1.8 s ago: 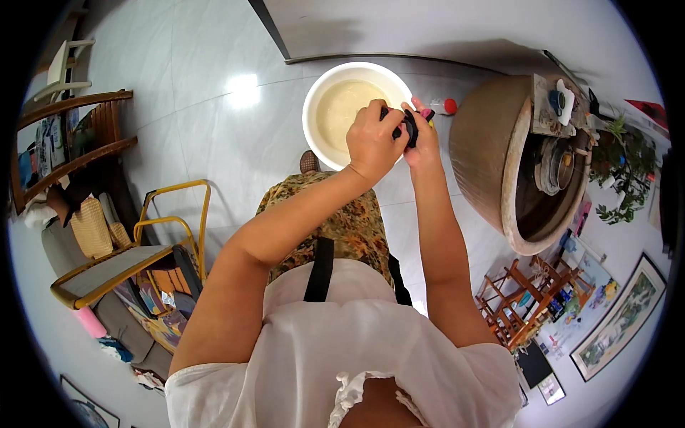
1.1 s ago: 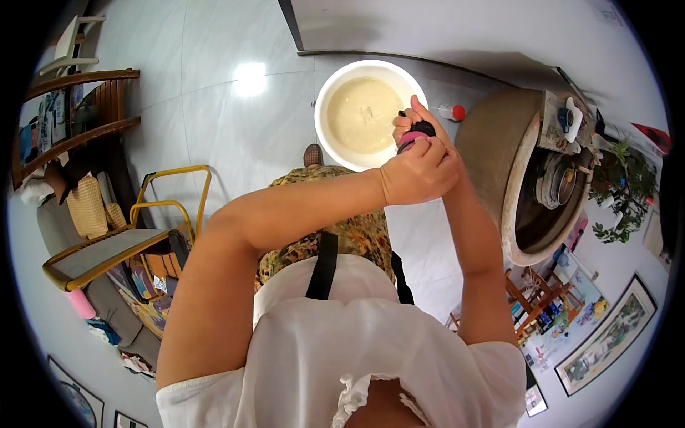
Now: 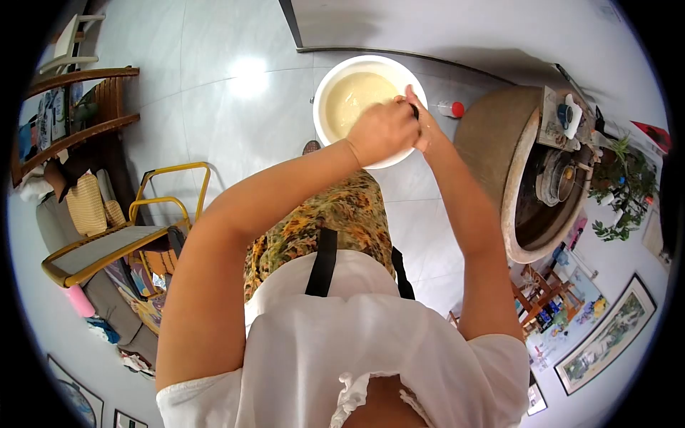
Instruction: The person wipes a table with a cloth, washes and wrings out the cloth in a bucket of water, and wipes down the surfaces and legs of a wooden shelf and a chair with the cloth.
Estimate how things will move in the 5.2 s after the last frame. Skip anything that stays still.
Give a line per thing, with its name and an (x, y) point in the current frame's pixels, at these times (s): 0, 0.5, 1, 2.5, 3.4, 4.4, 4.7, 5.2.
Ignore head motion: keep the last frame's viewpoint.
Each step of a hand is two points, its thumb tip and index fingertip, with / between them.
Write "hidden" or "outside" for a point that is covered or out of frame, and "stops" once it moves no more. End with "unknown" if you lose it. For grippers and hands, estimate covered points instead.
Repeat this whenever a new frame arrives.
grey and yellow cloth: (413, 110) (413, 110) (408, 134) (376, 124) (314, 182) (94, 244) (81, 210) (53, 177)
grey and pink cloth: (416, 125) (425, 105) (415, 156) (388, 127) (317, 181) (95, 233) (101, 223) (54, 199)
left hand: (411, 135)/(409, 127) (431, 153)/(427, 149) (436, 200)/(434, 192) (374, 169)/(374, 154) (260, 177)/(272, 153) (86, 259)/(96, 236) (64, 252)/(70, 235) (35, 209)/(43, 197)
right hand: (409, 85)/(391, 97) (411, 99)/(405, 91) (388, 104)/(400, 127) (371, 104)/(369, 109) (339, 208)/(330, 180) (91, 258)/(93, 228) (72, 190)/(82, 189) (44, 172)/(55, 179)

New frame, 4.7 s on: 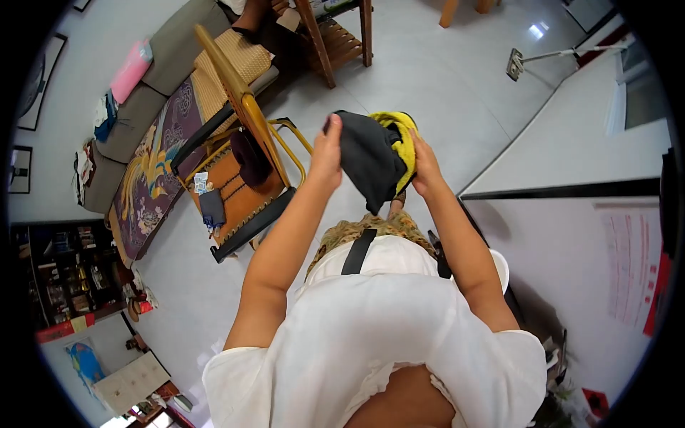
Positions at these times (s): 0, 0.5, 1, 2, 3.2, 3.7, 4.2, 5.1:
grey and yellow cloth: (400, 148) (382, 73) (335, 48) outside outside outside outside outside
grey and pink cloth: (366, 158) (355, 74) (235, 56) (242, 77) stops
left hand: (335, 115)/(348, 119) (344, 41)/(346, 49) (171, 85)/(176, 86) outside/(356, 4) outside outside outside outside
right hand: (412, 130)/(399, 132) (388, 60)/(371, 71) (348, 30)/(338, 43) outside outside outside outside outside/(362, 4)

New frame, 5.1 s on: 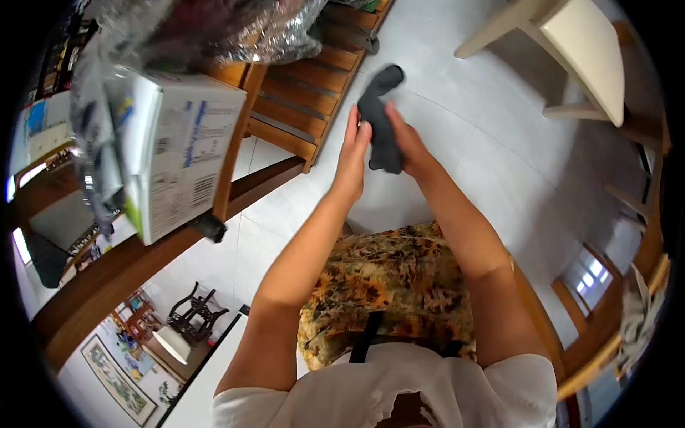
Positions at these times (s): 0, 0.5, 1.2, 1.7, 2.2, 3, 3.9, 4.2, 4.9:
grey and yellow cloth: (380, 120) (266, 104) (333, 116) (271, 66) (336, 89) (226, 133) (265, 126) (268, 156) (305, 148)
left hand: (365, 122)/(365, 109) (259, 97)/(257, 91) (344, 117)/(339, 115) (270, 64)/(257, 61) (341, 104)/(337, 98) (233, 139)/(230, 134) (270, 145)/(262, 131) (247, 178)/(254, 170) (281, 154)/(298, 141)
right hand: (389, 105)/(367, 114) (366, 71)/(357, 76) (367, 79)/(359, 83) (377, 83)/(371, 83) (361, 87)/(354, 86) (360, 104)/(355, 104) (360, 113)/(354, 112) (340, 122)/(333, 121) (309, 173)/(299, 140)

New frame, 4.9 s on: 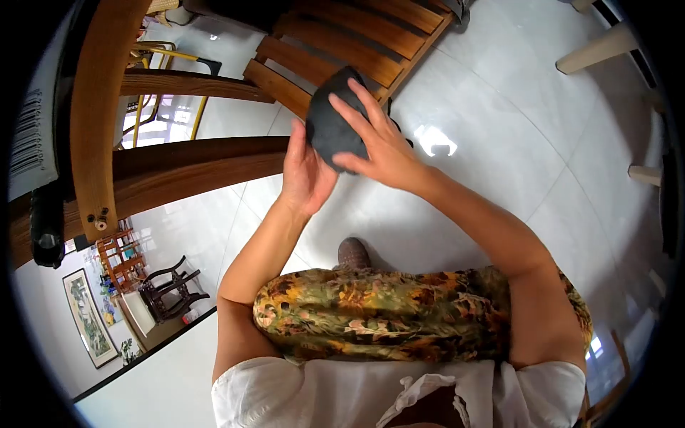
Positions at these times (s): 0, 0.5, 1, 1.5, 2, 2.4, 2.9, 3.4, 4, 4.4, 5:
grey and yellow cloth: (342, 118) (349, 150) (371, 118) (388, 89) (197, 153) (182, 160) (298, 129) outside outside (378, 81) (390, 63)
left hand: (297, 117)/(334, 106) (338, 163)/(337, 154) (338, 162)/(347, 164) (322, 172)/(326, 173) (246, 160)/(262, 138) (254, 156)/(269, 135) (256, 138)/(276, 122) (220, 135)/(256, 133) (216, 141)/(248, 139) stops
right hand: (339, 162)/(336, 99) (370, 156)/(359, 143) (382, 143)/(370, 133) (393, 104)/(383, 87) (237, 194)/(202, 165) (215, 214)/(166, 211) (296, 169)/(276, 152) unknown

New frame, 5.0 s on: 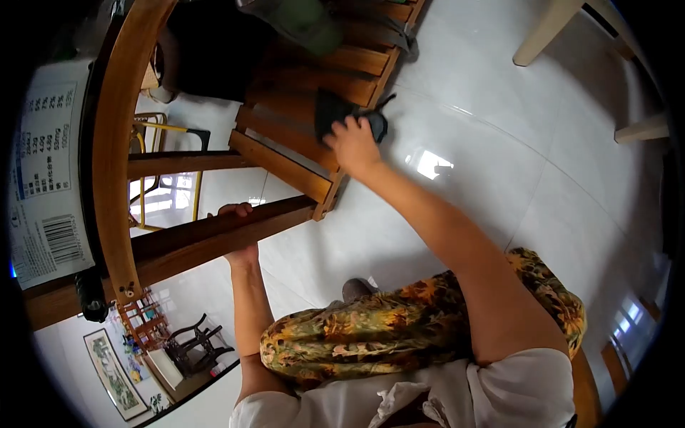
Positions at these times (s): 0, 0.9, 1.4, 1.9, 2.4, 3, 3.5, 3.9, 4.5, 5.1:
grey and yellow cloth: (346, 116) (377, 108) (356, 111) (228, 205) (264, 202) (408, 52) hidden hidden hidden hidden
left hand: (208, 218)/(233, 211) (207, 221)/(231, 214) (206, 219)/(228, 209) (214, 217)/(222, 193) (215, 212)/(225, 184) (217, 217)/(233, 190) (240, 230)/(251, 228) (384, 160)/(357, 136) unknown
right hand: (340, 146)/(329, 141) (362, 143)/(363, 123) (348, 149)/(339, 133) (247, 252)/(225, 231) (268, 233)/(253, 213) (437, 61)/(424, 35) unknown

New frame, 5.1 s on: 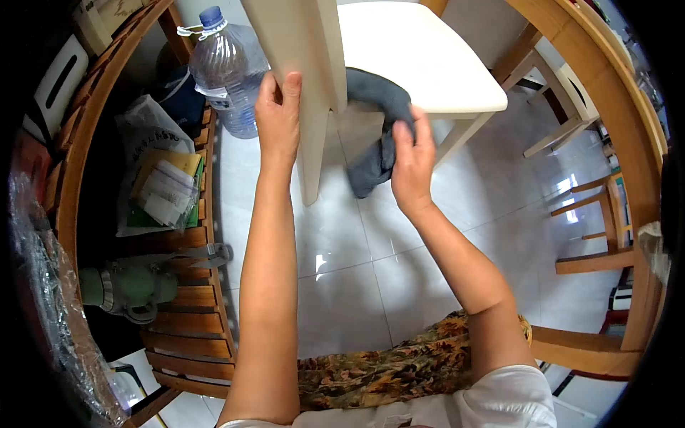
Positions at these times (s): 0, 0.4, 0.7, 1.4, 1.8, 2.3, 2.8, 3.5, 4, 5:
grey and yellow cloth: (380, 126) (332, 95) (333, 89) (327, 100) (319, 36) (390, 6) (326, 201) (355, 198) (346, 180) (465, 140)
left hand: (295, 71)/(296, 73) (248, 106)/(290, 84) (248, 117)/(295, 96) (262, 125)/(308, 104) (266, 124)/(317, 106) (264, 129)/(321, 111) (239, 163)/(264, 157) (295, 154)/(325, 150) (296, 153)/(325, 151) (351, 172)/(339, 156)
right hand: (396, 125)/(399, 108) (312, 124)/(300, 101) (323, 127)/(306, 102) (310, 143)/(292, 112) (303, 95)/(277, 50) (287, 50)/(241, 19) (326, 227)/(324, 219) (341, 216)/(340, 199) (325, 198)/(327, 179) (462, 132)/(471, 127)

